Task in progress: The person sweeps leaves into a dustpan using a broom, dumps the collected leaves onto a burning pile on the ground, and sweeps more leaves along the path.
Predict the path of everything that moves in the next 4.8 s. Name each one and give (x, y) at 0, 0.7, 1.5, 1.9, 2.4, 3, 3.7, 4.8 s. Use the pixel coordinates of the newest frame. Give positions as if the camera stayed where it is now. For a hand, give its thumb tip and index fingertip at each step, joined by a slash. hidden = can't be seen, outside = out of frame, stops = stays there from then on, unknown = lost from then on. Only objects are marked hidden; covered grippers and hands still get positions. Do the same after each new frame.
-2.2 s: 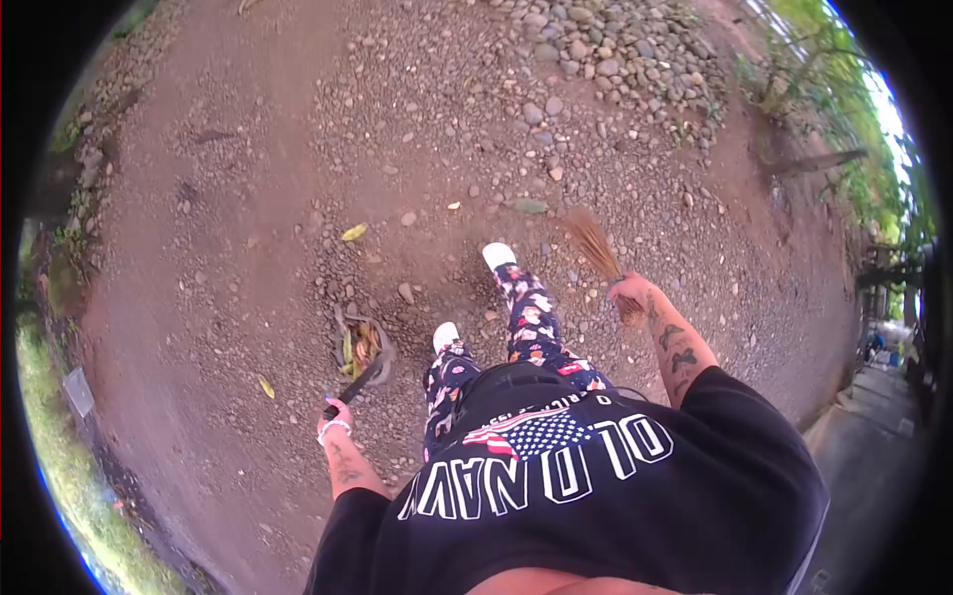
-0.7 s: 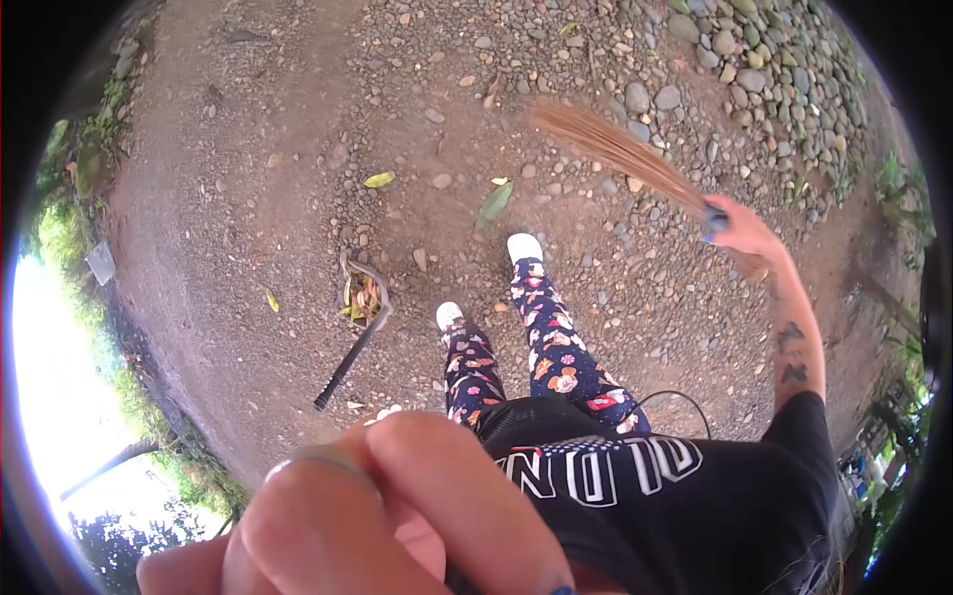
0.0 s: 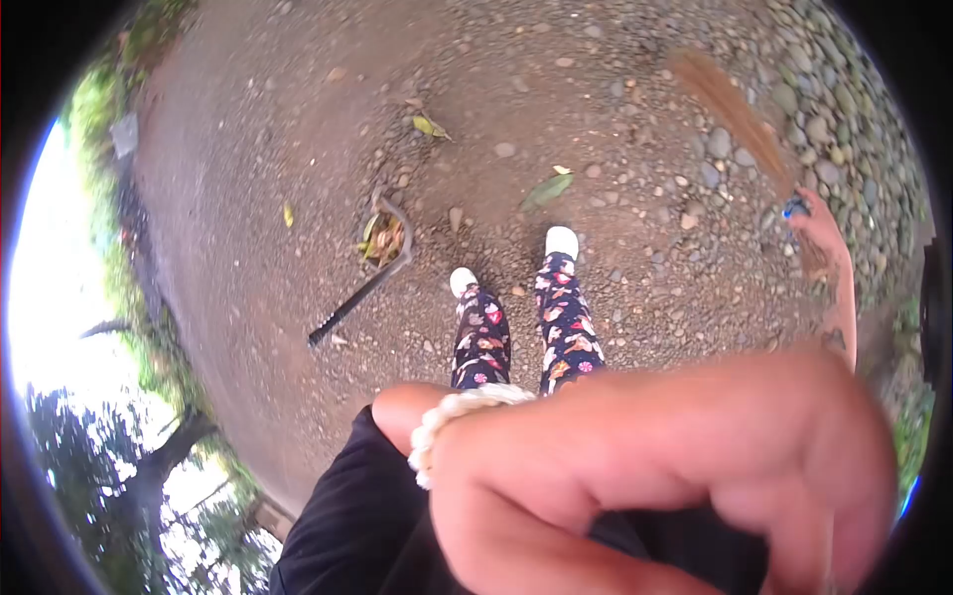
brown stick broom: (756, 144) (629, 265) (611, 116) (476, 235) (339, 277) (293, 281) (294, 209) (260, 249)
gray long-handled dustpan: (383, 241) (383, 241) (383, 241) (383, 241) (383, 241) (369, 252) (299, 267) (270, 258)
large green leaf: (548, 189) (548, 189) (548, 189) (548, 189) (548, 189) (288, 196) stops
left hand: outside outside (212, 479)/(226, 495) (185, 474)/(174, 462) (299, 351)/(274, 343) (292, 348)/(285, 343) (233, 342)/(231, 341) (196, 312)/(197, 312)
right hand: (792, 221)/(790, 192) (636, 317)/(631, 316) (663, 163)/(664, 125) (479, 287)/(506, 258) (350, 304)/(363, 302) (296, 295)/(309, 294) (298, 227)/(310, 228) (255, 271)/(274, 254)

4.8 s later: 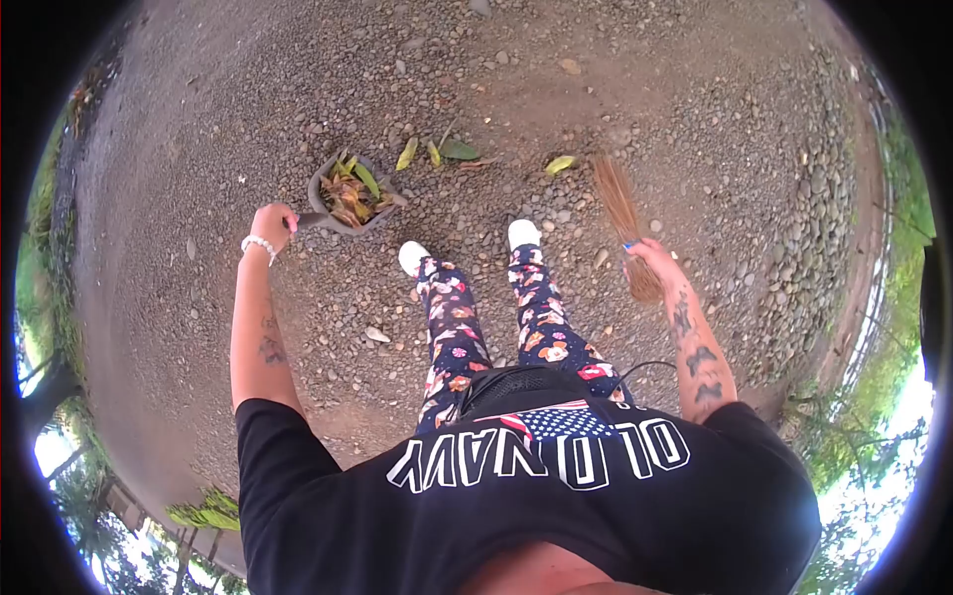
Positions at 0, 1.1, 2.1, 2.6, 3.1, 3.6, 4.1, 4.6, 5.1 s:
brown stick broom: (625, 226) (388, 236) (404, 205) (367, 229) (326, 230) (175, 101) hidden hidden hidden
gray long-handled dustpan: (351, 196) (356, 187) (359, 192) (356, 194) (334, 181) (241, 105) (110, 121) hidden hidden
large green leaf: (460, 150) (416, 157) hidden hidden hidden hidden hidden hidden hidden
left hand: (286, 226)/(292, 226) (281, 185)/(284, 171) (275, 224)/(263, 211) (269, 215)/(259, 204) (238, 248)/(227, 243) (111, 202)/(101, 201) unknown
right hand: (628, 250)/(627, 241) (431, 288)/(436, 263) (461, 244)/(454, 206) (387, 267)/(405, 239) (363, 283)/(376, 245) (201, 126)/(225, 90) unknown

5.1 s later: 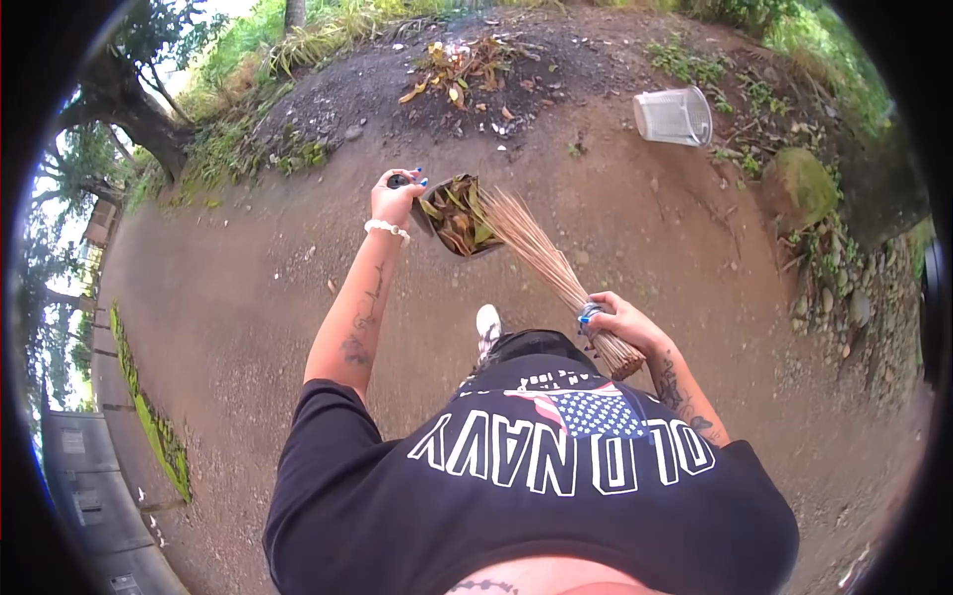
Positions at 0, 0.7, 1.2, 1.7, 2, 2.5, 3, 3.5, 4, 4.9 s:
brown stick broom: (555, 272) (491, 33) outside (481, 1) (479, 1) (477, 1) (473, 2) (477, 1) outside (389, 40)
gray long-handled dustpan: (459, 216) (445, 20) outside (462, 8) (461, 3) (460, 1) (448, 1) outside outside (332, 68)
left hand: (422, 189)/(411, 177) outside outside outside outside outside outside outside outside (311, 74)/(309, 72)
right hand: (592, 323)/(591, 302) (507, 43)/(512, 47) outside/(498, 1) (481, 3)/(488, 7) (477, 2)/(486, 8) (475, 2)/(484, 7) (472, 6)/(479, 7) (481, 4)/(486, 6) outside (389, 39)/(393, 44)

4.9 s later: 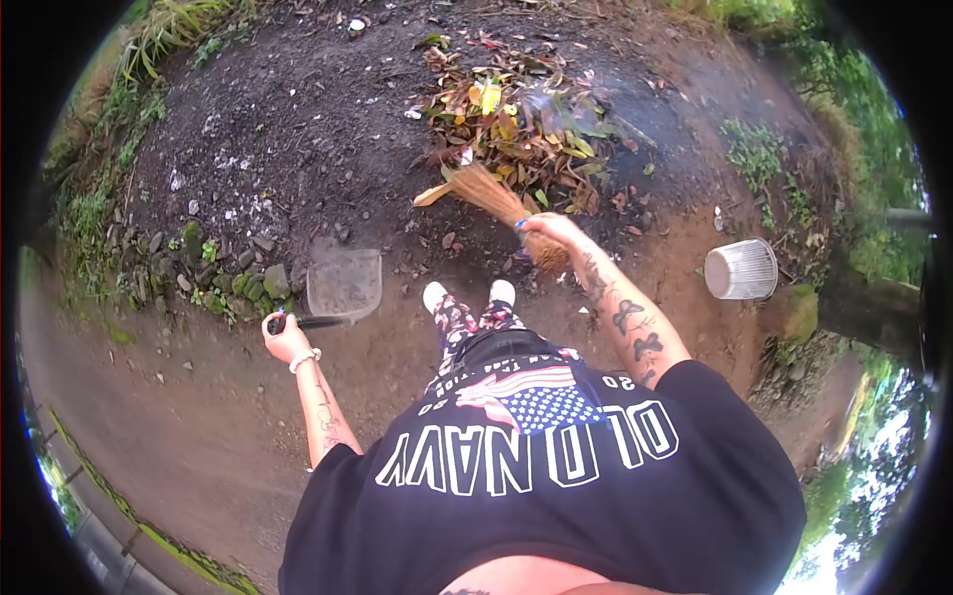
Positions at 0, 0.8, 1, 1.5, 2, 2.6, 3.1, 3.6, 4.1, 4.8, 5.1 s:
brown stick broom: (503, 205) (546, 185) (556, 186) (594, 165) (429, 76) (403, 100) (409, 96) (420, 80) (444, 85) (448, 104) (417, 125)
gray long-handled dustpan: (343, 286) (355, 256) (367, 249) (379, 196) (376, 100) (351, 101) (367, 95) (380, 56) (427, 8) outside outside
left hand: (289, 314)/(282, 314) (327, 290)/(315, 284) (335, 282)/(324, 277) (343, 210)/(336, 202) (333, 126)/(329, 115) (306, 121)/(303, 112) (323, 105)/(320, 96) (362, 61)/(362, 53) (420, 22)/(421, 17) (447, 15)/(447, 8) (441, 14)/(443, 9)
right hand: (521, 227)/(521, 229) (600, 201)/(583, 209) (613, 205)/(588, 212) (678, 207)/(644, 205) (422, 100)/(424, 106) (360, 131)/(389, 133) (366, 130)/(394, 132) (397, 102)/(417, 112) (430, 106)/(442, 114) (437, 147)/(446, 149) (420, 176)/(424, 177)

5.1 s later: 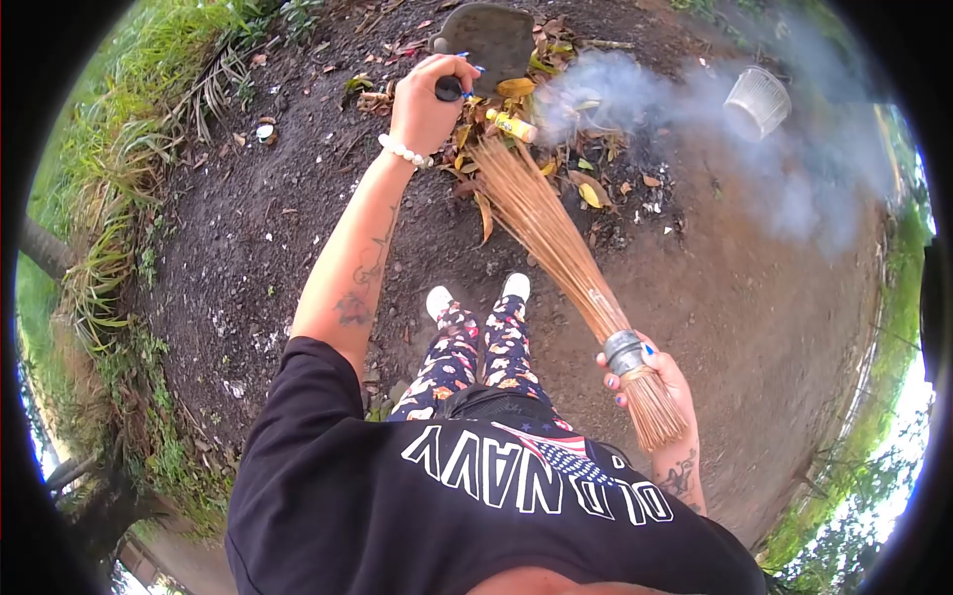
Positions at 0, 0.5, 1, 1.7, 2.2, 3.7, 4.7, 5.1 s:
brown stick broom: (570, 268) (516, 280) (514, 283) (477, 256) (451, 269) (696, 221) (561, 275) (574, 371)
gray long-handled dustpan: (487, 45) (505, 43) (365, 184) (373, 195) (373, 198) (670, 42) (386, 495) (495, 571)
small yellow bottle: (512, 126) (488, 151) (440, 169) (399, 171) (389, 206) (565, 87) (541, 97) (541, 97)
left hand: (458, 89)/(463, 84) (445, 109)/(440, 108) (343, 227)/(339, 225) (359, 209)/(355, 202) (356, 210)/(346, 210) (639, 72)/(653, 75) (404, 563)/(392, 565) (507, 592)/(500, 594)
right hand: (653, 349)/(628, 326) (573, 314)/(548, 319) (556, 336)/(555, 317) (544, 329)/(539, 298) (494, 328)/(494, 300) (729, 288)/(708, 266) (587, 288)/(590, 289) (602, 373)/(593, 367)

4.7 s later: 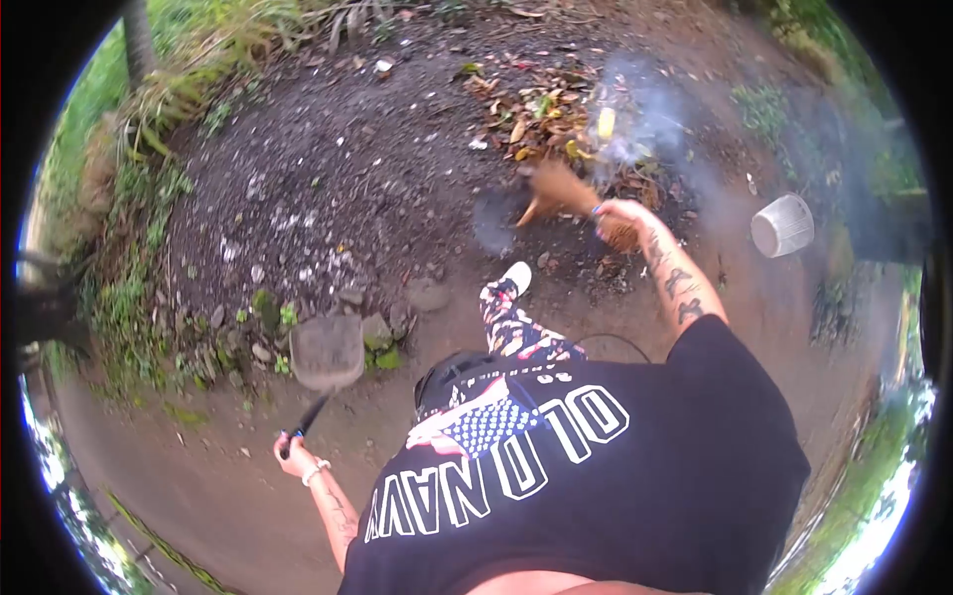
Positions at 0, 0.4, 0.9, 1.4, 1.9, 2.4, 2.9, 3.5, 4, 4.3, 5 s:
brown stick broom: (578, 198) (572, 230) (402, 259) (184, 447) (169, 486) (146, 489) (133, 490) (115, 463) (101, 467) (94, 460) (89, 447)
gray long-handled dustpan: (326, 353) (377, 536) (360, 543) (347, 547) (287, 576) (245, 572) (197, 552) (161, 532) (143, 518) (128, 503) (112, 482)
left hand: (298, 438)/(284, 433) (378, 568)/(370, 567) outside outside/(398, 592) outside (257, 588)/(259, 591) (217, 566)/(221, 567) (168, 546)/(168, 547) (146, 529)/(149, 531) (131, 515)/(133, 516) (114, 496)/(116, 497)
right hand: (595, 212)/(595, 222) (595, 229)/(587, 238) (410, 259)/(400, 255) (176, 452)/(178, 455) (184, 497)/(189, 498) (154, 483)/(157, 484) (129, 488)/(131, 488) (114, 461)/(115, 462) (99, 465)/(100, 466) (92, 458)/(93, 459) (87, 445)/(88, 446)

